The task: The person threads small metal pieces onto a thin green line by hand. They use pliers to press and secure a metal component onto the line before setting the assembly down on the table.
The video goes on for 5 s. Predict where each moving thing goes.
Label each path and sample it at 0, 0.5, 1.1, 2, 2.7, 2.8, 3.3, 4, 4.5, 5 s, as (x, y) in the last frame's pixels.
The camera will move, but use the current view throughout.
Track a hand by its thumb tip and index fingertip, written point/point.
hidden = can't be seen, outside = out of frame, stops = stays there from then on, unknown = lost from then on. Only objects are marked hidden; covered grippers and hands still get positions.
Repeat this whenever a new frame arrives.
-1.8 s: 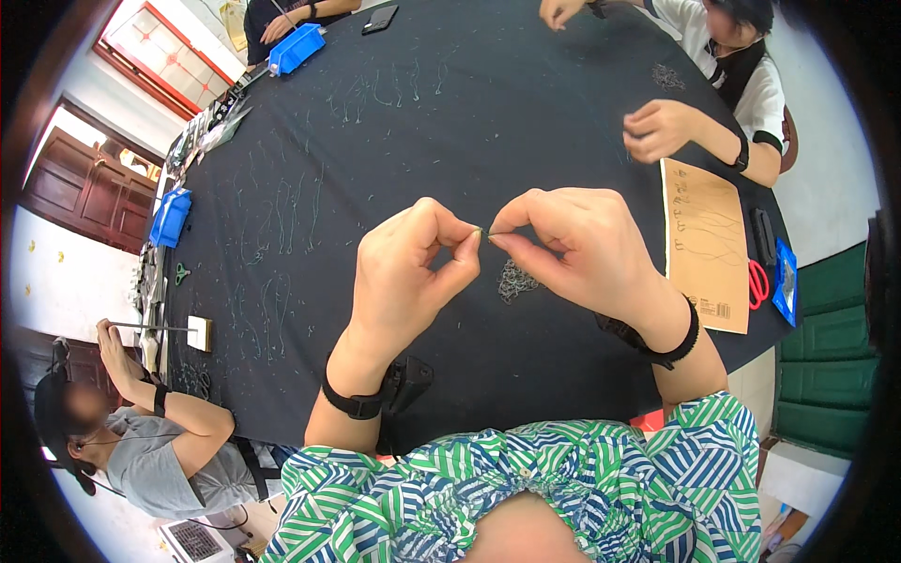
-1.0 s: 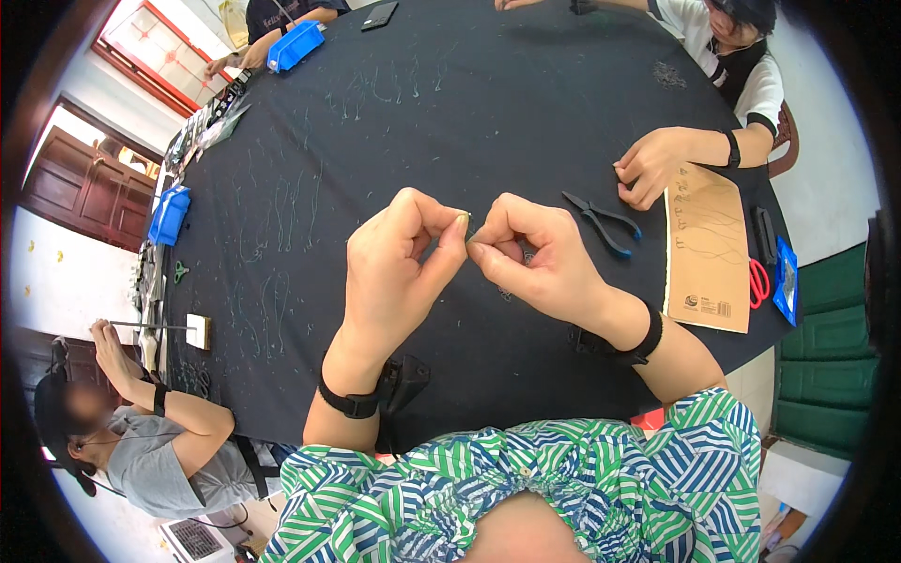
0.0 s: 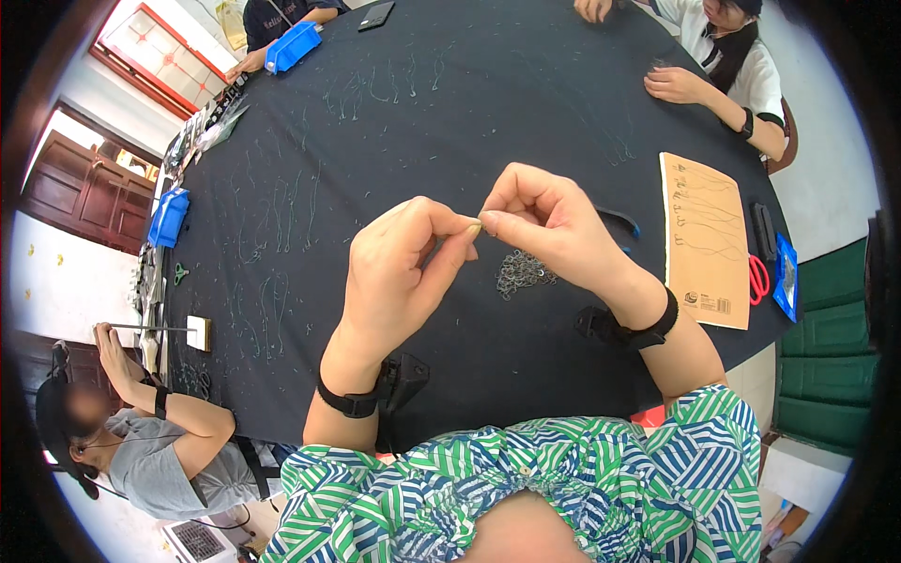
thin green line with small metal piece: (477, 222) (479, 216) (479, 228) (476, 220) (492, 230) (497, 234) (501, 227) (490, 225) (497, 225) (497, 227)
left hand: (462, 230)/(460, 231) (453, 220)/(449, 225) (463, 232)/(454, 235) (456, 225)/(450, 226) (470, 245)/(469, 239) (472, 245)/(470, 241) (479, 243)/(478, 242) (471, 242)/(464, 242) (470, 238)/(474, 230) (471, 239)/(475, 231)
right hand: (484, 222)/(487, 220) (517, 212)/(519, 201) (487, 228)/(481, 241) (510, 203)/(507, 207) (541, 156)/(508, 159) (545, 151)/(510, 152) (535, 168)/(502, 169) (514, 223)/(513, 213) (517, 226)/(518, 219) (516, 228)/(518, 220)

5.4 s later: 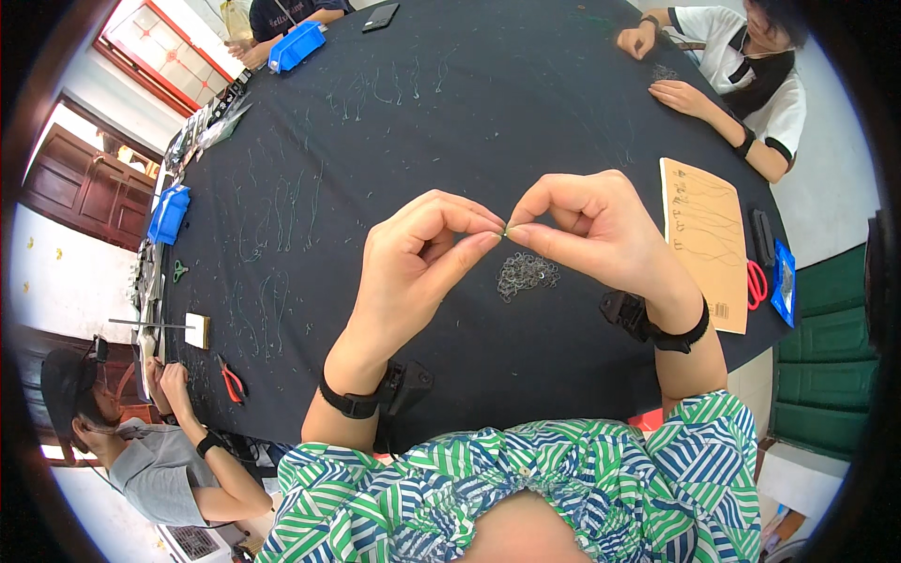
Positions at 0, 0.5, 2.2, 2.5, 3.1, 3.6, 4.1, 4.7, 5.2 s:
thin green line with small metal piece: (504, 231) (489, 224) (488, 224) (484, 222) (469, 214) (488, 229) (468, 213) (487, 229) (474, 218)
left hand: (479, 240)/(484, 231) (467, 227)/(469, 223) (469, 232)/(467, 229) (467, 228)/(465, 225) (453, 222)/(446, 220) (469, 239)/(467, 236) (454, 216)/(447, 215) (471, 237)/(470, 234) (455, 216)/(453, 217)
right hand: (521, 235)/(523, 228) (531, 204)/(531, 187) (512, 226)/(515, 222) (504, 221)/(495, 224) (481, 241)/(493, 247) (503, 219)/(506, 212) (486, 254)/(495, 249) (487, 217)/(491, 219) (491, 245)/(494, 238)

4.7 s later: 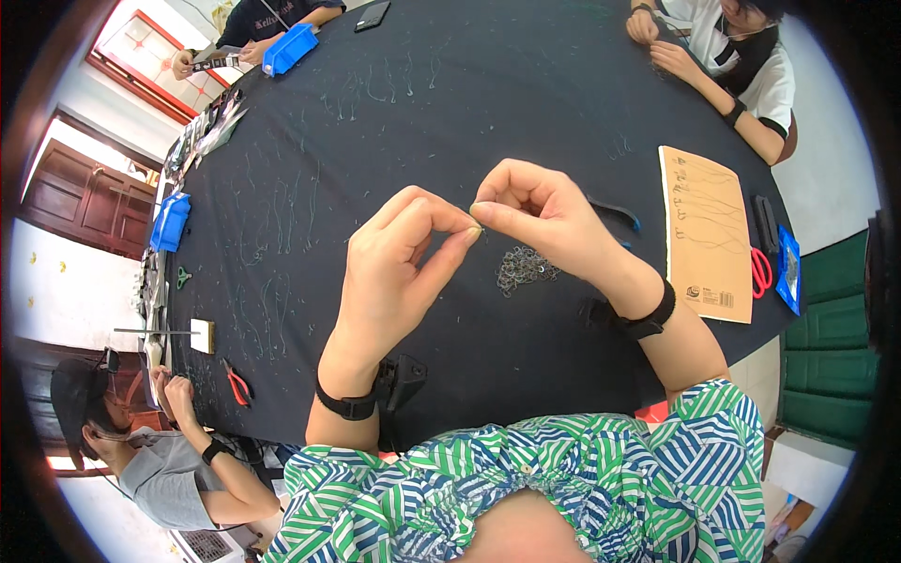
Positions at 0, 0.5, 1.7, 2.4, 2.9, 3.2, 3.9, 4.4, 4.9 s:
thin green line with small metal piece: (479, 225) (464, 214) (472, 216) (469, 215) (459, 207) (467, 216) (461, 206) (479, 220) (420, 184)
left hand: (462, 234)/(460, 231) (445, 214)/(442, 214) (455, 224)/(457, 221) (455, 223)/(454, 217) (444, 215)/(443, 209) (451, 219)/(450, 213) (445, 213)/(445, 207) (461, 228)/(465, 223) (404, 194)/(413, 191)
right hand: (477, 213)/(483, 215) (482, 241)/(485, 234) (490, 215)/(491, 204) (485, 223)/(488, 215) (474, 238)/(485, 236) (487, 230)/(492, 223) (474, 242)/(486, 241) (490, 206)/(492, 202) (468, 243)/(474, 248)

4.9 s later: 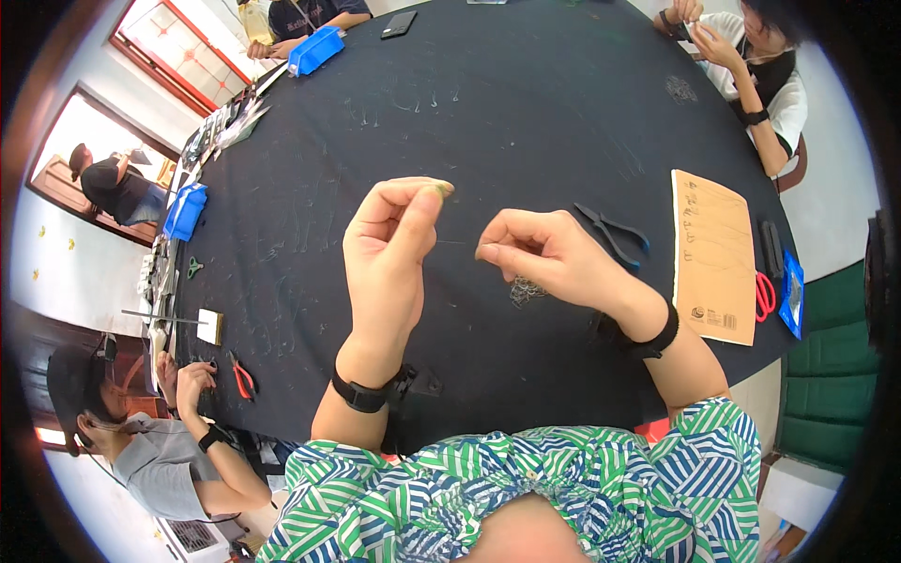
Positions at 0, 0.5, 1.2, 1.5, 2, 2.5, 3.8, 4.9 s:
thin green line with small metal piece: (448, 193) (413, 182) (438, 189) (448, 193) (467, 203) (457, 199) (451, 194) (459, 167)
black pliers with blue-tipped handles: (607, 232) (607, 232) (607, 232) (607, 232) (605, 229) (585, 217) (518, 213) (692, 123)
left hand: (433, 201)/(442, 199) (386, 188)/(395, 181) (415, 192)/(428, 186) (427, 190)/(437, 186) (452, 204)/(462, 204) (442, 202)/(451, 201) (442, 200)/(444, 199) (414, 188)/(415, 190)
right hand: (490, 253)/(494, 258) (497, 237)/(490, 239) (485, 271)/(478, 259) (494, 234)/(480, 212) (611, 230)/(624, 218) (600, 235)/(611, 226) (546, 253)/(561, 229) (701, 145)/(718, 149)

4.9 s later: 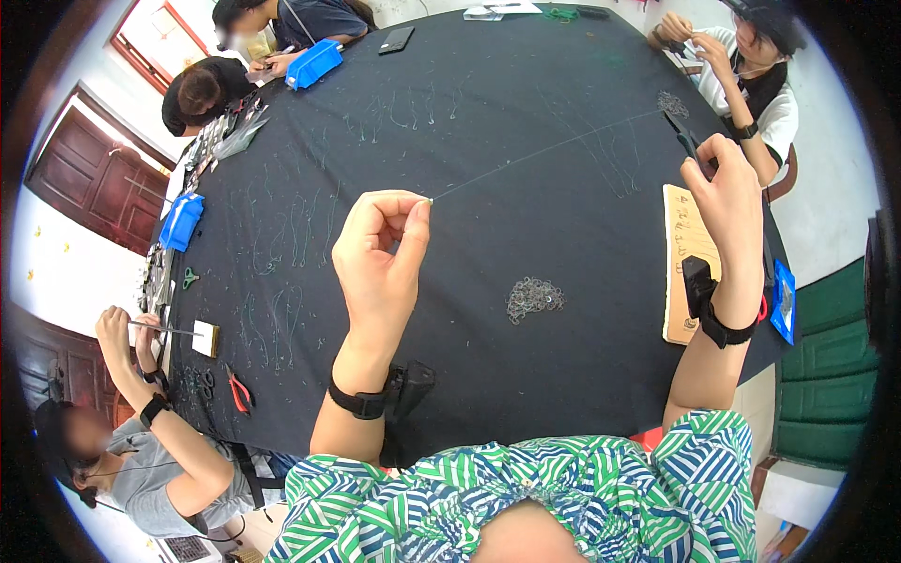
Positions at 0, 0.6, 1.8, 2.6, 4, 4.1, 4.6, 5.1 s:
thin green line with small metal piece: (465, 184) (433, 202) (509, 235) (512, 240) (578, 204) (585, 210) stops
black pliers with blue-tipped handles: (686, 141) (610, 213) hidden hidden (596, 234) stops
left hand: (421, 204)/(422, 206) (415, 204)/(415, 205) (492, 246)/(496, 233) (496, 249)/(494, 246) (544, 249)/(547, 248) (549, 252)/(551, 252) (554, 256)/(554, 258) (550, 261)/(550, 263)
right hand: (694, 161)/(710, 164) (615, 231)/(631, 220) (526, 238)/(525, 242) (529, 250)/(536, 246) (620, 182)/(628, 190) (621, 184)/(629, 189) (625, 180)/(634, 185) (629, 179)/(638, 169)

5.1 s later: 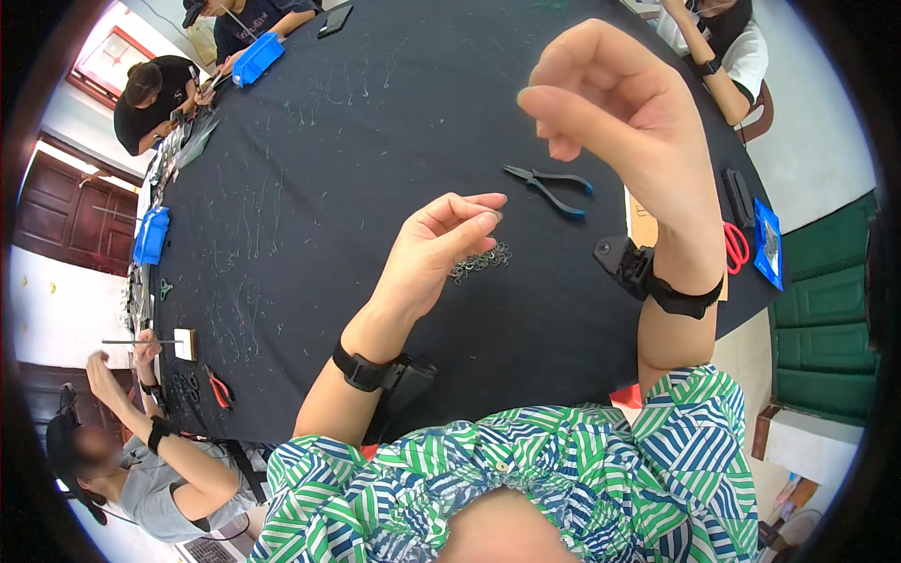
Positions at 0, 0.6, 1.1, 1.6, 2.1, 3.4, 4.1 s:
thin green line with small metal piece: (511, 155) (523, 181) (441, 210) (437, 216) (441, 215) (261, 164) (298, 202)
left hand: (485, 217)/(486, 219) (478, 232)/(474, 230) (429, 222)/(427, 216) (431, 227)/(427, 216) (432, 226)/(422, 213) (250, 138)/(245, 133) (291, 228)/(289, 223)
right hand: (533, 107)/(544, 95) (578, 87)/(580, 74) (458, 226)/(451, 198) (458, 221)/(459, 207) (461, 217)/(465, 205) (518, 216)/(520, 207) (520, 213)/(523, 203)

